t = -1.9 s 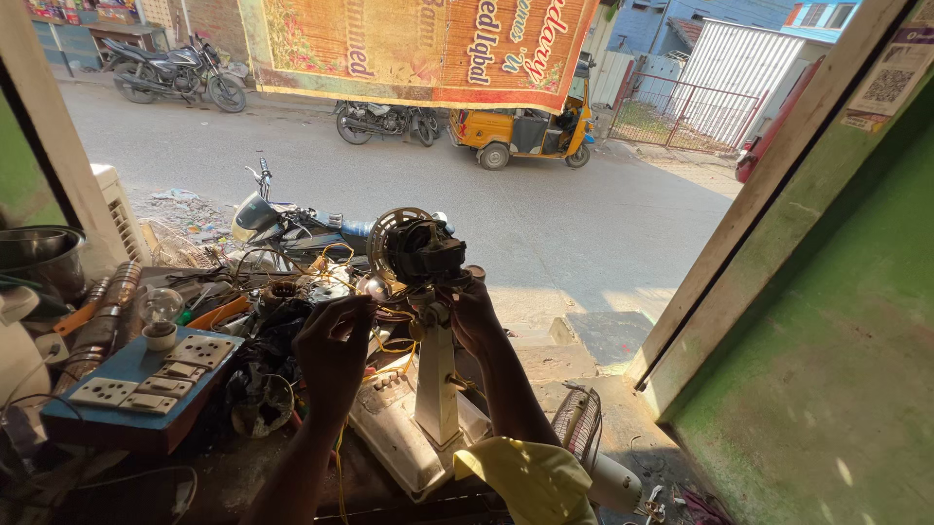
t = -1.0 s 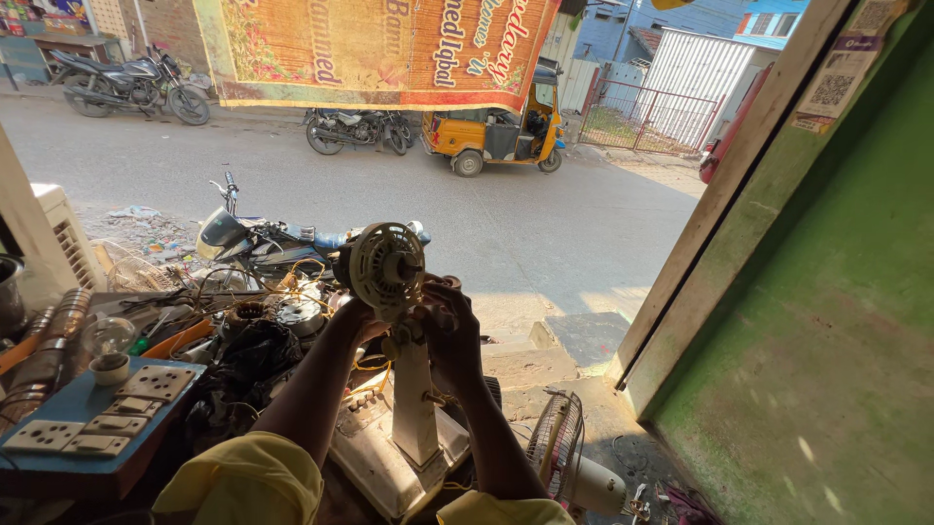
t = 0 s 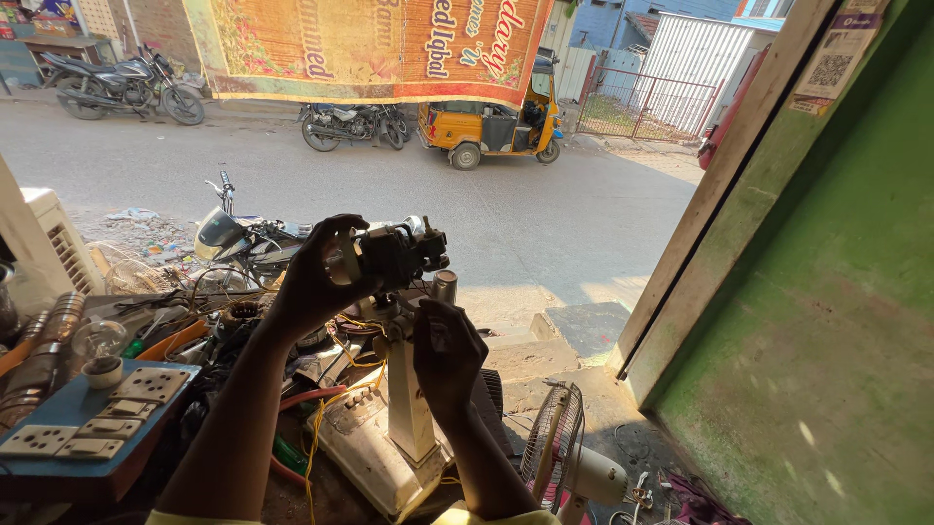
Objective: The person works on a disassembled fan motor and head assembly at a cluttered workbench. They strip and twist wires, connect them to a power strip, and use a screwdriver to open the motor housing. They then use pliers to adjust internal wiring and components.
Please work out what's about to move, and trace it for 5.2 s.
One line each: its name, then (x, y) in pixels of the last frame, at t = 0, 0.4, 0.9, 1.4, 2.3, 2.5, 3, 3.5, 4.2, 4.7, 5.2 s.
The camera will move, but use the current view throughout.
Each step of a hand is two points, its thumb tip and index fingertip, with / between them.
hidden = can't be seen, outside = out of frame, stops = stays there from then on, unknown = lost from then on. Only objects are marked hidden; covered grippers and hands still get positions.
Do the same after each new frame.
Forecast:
white table fan with exposed motor: (394, 303) (389, 307) (381, 328) (374, 328) (390, 317) (394, 311) (400, 316) (395, 318) (401, 311) (402, 316) (410, 324)
left hand: (384, 286)/(365, 221) (343, 282)/(347, 219) (331, 274)/(341, 238) (391, 337)/(355, 266) (382, 309)/(372, 229) (393, 305)/(387, 245) (402, 313)/(403, 261) (395, 318)/(406, 267) (413, 308)/(423, 283) (397, 314)/(412, 281) (431, 294)/(440, 276)
right hand: (416, 312)/(423, 299) (411, 323)/(454, 289) (385, 340)/(385, 317) (388, 333)/(387, 322) (401, 317)/(402, 307) (407, 308)/(405, 299) (416, 311)/(410, 303) (381, 342)/(378, 344) (394, 325)/(417, 303) (390, 334)/(407, 313) (428, 331)/(445, 311)

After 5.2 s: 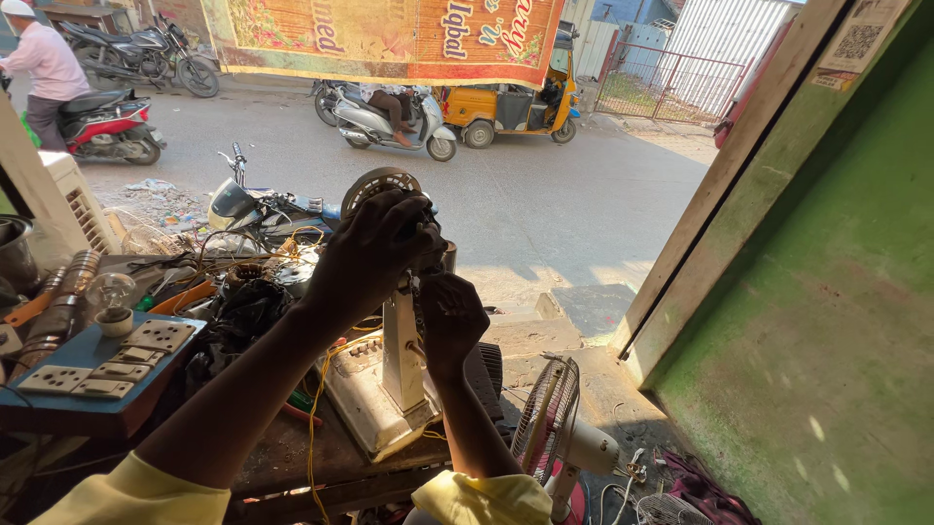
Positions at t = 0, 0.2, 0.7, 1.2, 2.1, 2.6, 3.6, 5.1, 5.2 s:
left hand: (421, 251)/(429, 232) (427, 249)/(439, 227) (428, 246)/(439, 223) (454, 246)/(453, 215) (416, 270)/(430, 238) (431, 276)/(433, 235) (385, 320)/(364, 283) (383, 436)/(380, 414) (374, 434)/(374, 415)
right hand: (422, 289)/(438, 271) (436, 283)/(448, 268) (440, 279)/(458, 268) (458, 266)/(477, 256) (430, 289)/(449, 272) (429, 284)/(434, 268) (410, 368)/(423, 331) (393, 421)/(394, 407) (391, 418)/(388, 409)

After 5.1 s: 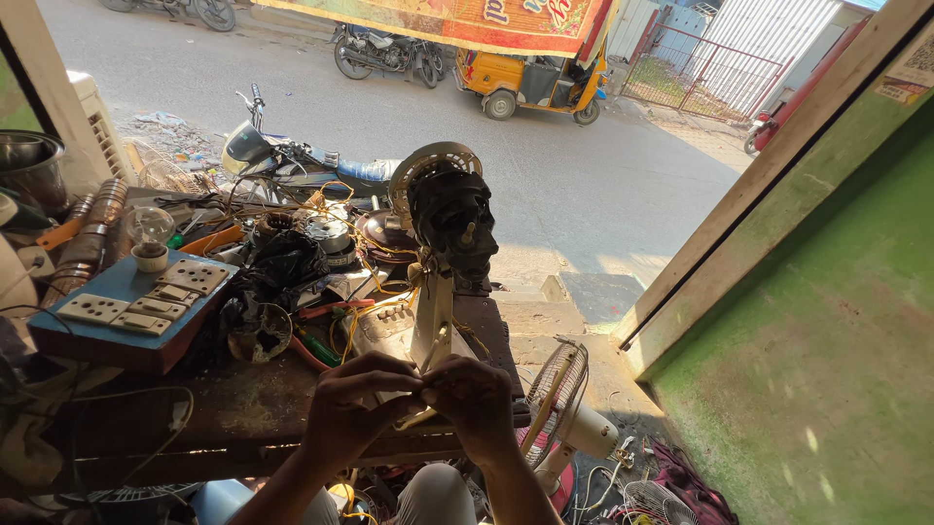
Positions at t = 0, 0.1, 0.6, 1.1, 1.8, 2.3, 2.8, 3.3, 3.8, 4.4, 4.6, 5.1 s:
thin sleeved motor wire: (432, 356) (429, 354) (421, 350) (408, 354) (396, 351) (436, 335) (449, 327) (450, 329) (454, 332) (445, 331) (443, 335) (413, 348)
left hand: (417, 406)/(418, 384) (408, 403)/(410, 384) (397, 389)/(393, 372) (378, 371)/(382, 362) (373, 338)/(373, 335) (428, 346)/(428, 333) (442, 338)/(442, 327) (437, 335)/(441, 322) (441, 331)/(447, 320) (437, 339)/(441, 327) (430, 341)/(434, 329) (387, 353)/(379, 322)
right hand: (426, 391)/(429, 378) (424, 388)/(422, 380) (411, 374)/(413, 364) (407, 369)/(407, 364) (403, 302)/(414, 285) (443, 338)/(445, 318) (452, 337)/(451, 324) (455, 332)/(467, 325) (477, 333)/(489, 316) (455, 330)/(454, 331) (453, 330)/(455, 341) (427, 328)/(424, 325)

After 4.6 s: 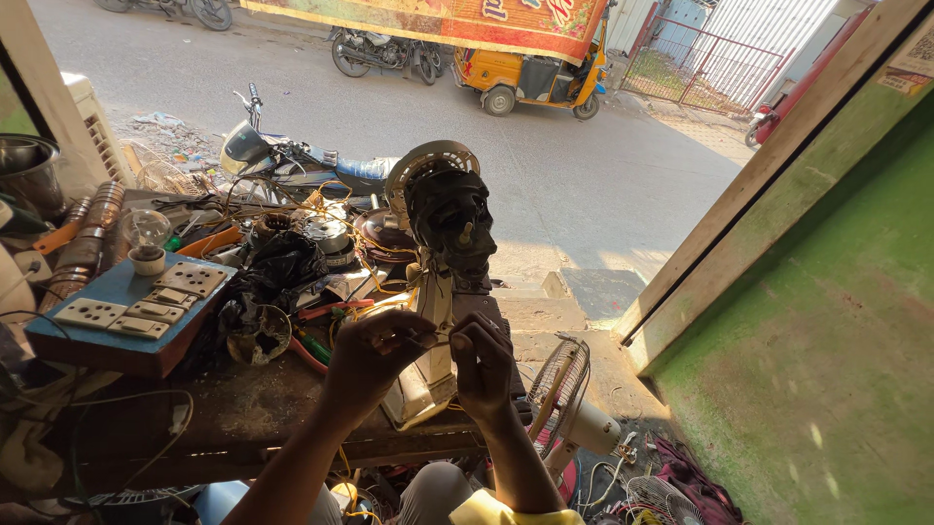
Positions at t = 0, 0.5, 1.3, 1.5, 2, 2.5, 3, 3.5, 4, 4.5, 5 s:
thin sleeved motor wire: (442, 337) (412, 351) (399, 353) (398, 352) (421, 349) (416, 331) (422, 332) (422, 337) (421, 335) (431, 337) (429, 337)
left hand: (429, 343)/(432, 331) (385, 356)/(377, 326) (352, 334)/(359, 339) (359, 372)/(358, 364) (398, 357)/(393, 347) (407, 317)/(400, 305) (415, 322)/(411, 309) (413, 327)/(413, 309) (413, 319)/(425, 302) (421, 317)/(429, 306) (425, 318)/(431, 303)
right hand: (452, 332)/(454, 343) (426, 330)/(422, 327) (411, 334)/(410, 330) (408, 331)/(407, 325) (429, 322)/(432, 310) (426, 313)/(426, 307) (429, 322)/(431, 316) (428, 320)/(430, 315) (428, 320)/(432, 324) (453, 318)/(450, 323) (444, 315)/(442, 313)

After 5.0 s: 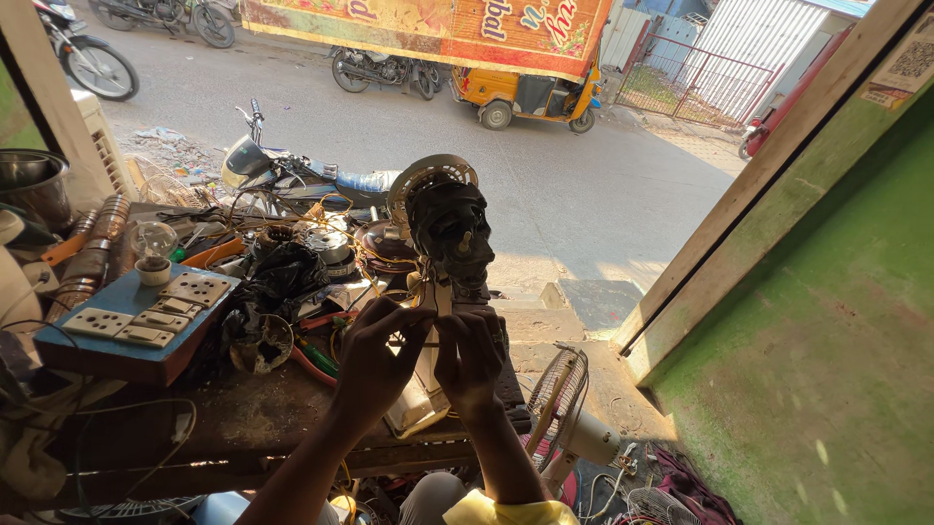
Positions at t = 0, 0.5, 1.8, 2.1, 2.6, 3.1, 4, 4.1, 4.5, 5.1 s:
thin sleeved motor wire: (429, 344) (432, 342) (416, 345) (413, 348) (416, 347) (426, 343) (448, 342) stops
left hand: (425, 326)/(431, 311) (425, 324)/(430, 311) (401, 307)/(407, 293) (410, 312)/(412, 298) (424, 313)/(428, 306) (416, 296)/(412, 275) (440, 318)/(446, 306) (440, 318)/(449, 306) (442, 319)/(448, 308) (436, 320)/(440, 307)
right hand: (443, 322)/(442, 320) (446, 312)/(441, 317) (441, 327)/(446, 325) (438, 329)/(444, 326) (429, 316)/(437, 298) (448, 312)/(452, 306) (465, 317)/(460, 304) (465, 313)/(462, 303) (469, 305)/(467, 322) (466, 323)/(457, 301)

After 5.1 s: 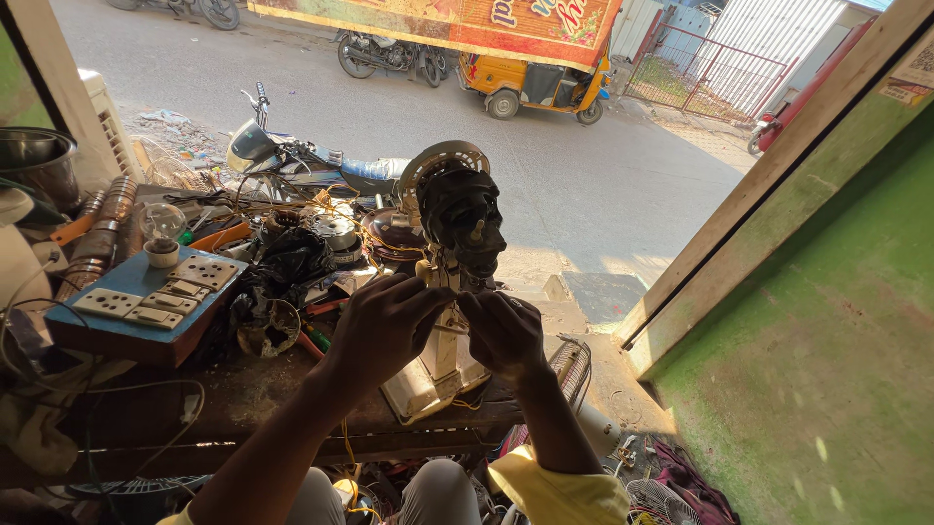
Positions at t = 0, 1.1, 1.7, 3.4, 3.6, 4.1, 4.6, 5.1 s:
yellow power cord with plug: (347, 440) (347, 440) (347, 440) (95, 370) (151, 424) (179, 355) (102, 364) (78, 348)
thin sleeved motor wire: (451, 328) (418, 324) (414, 331) stops
left hand: (441, 308)/(446, 295) (407, 285)/(411, 278) (363, 285)/(366, 256) outside/(27, 464) (150, 513)/(226, 415) (356, 514)/(351, 475) (128, 388)/(95, 371) (106, 254)/(89, 262)
right hand: (471, 312)/(463, 289) (442, 316)/(440, 312) (461, 319)/(468, 306) unknown

